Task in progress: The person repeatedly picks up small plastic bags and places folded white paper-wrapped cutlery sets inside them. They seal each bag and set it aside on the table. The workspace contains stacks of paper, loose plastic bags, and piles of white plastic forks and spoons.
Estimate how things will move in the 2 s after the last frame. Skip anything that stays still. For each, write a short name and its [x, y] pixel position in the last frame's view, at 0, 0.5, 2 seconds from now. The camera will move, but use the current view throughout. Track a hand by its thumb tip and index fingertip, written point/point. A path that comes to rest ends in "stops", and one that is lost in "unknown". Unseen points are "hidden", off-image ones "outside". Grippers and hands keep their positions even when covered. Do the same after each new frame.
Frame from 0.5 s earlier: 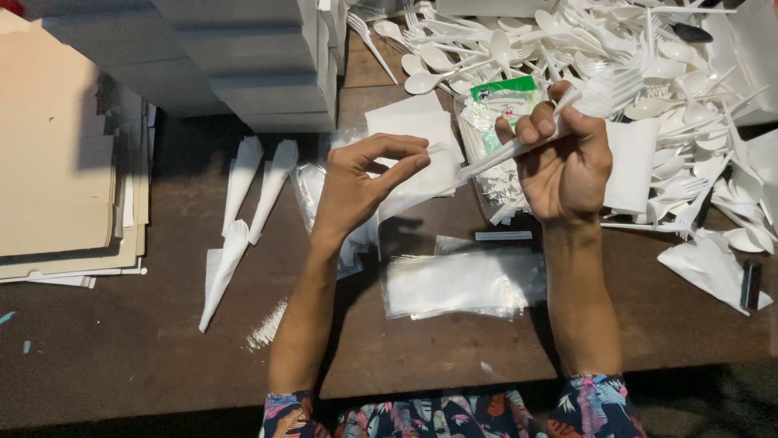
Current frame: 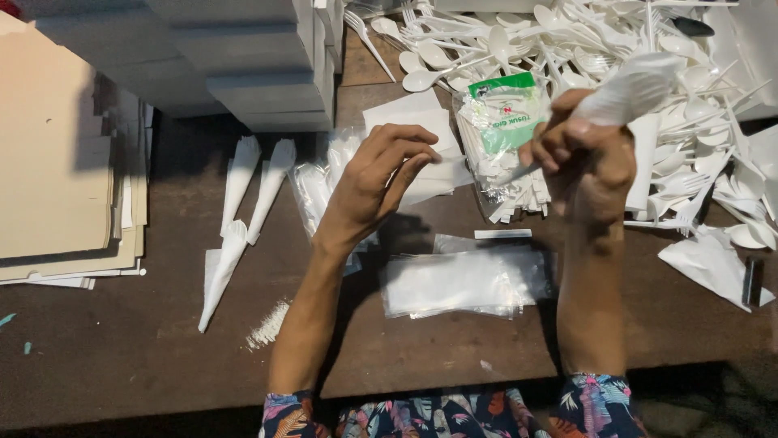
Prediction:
paper-wrapped white cutlery set: [596, 112] [506, 150] [517, 122]
small clear plastic bag: [444, 179] [432, 195] [441, 157]
left hand: [427, 159]/[436, 154] [447, 196]/[424, 145] [446, 168]/[435, 140]
right hand: [572, 126]/[557, 102] [458, 191]/[461, 183] [536, 108]/[496, 79]

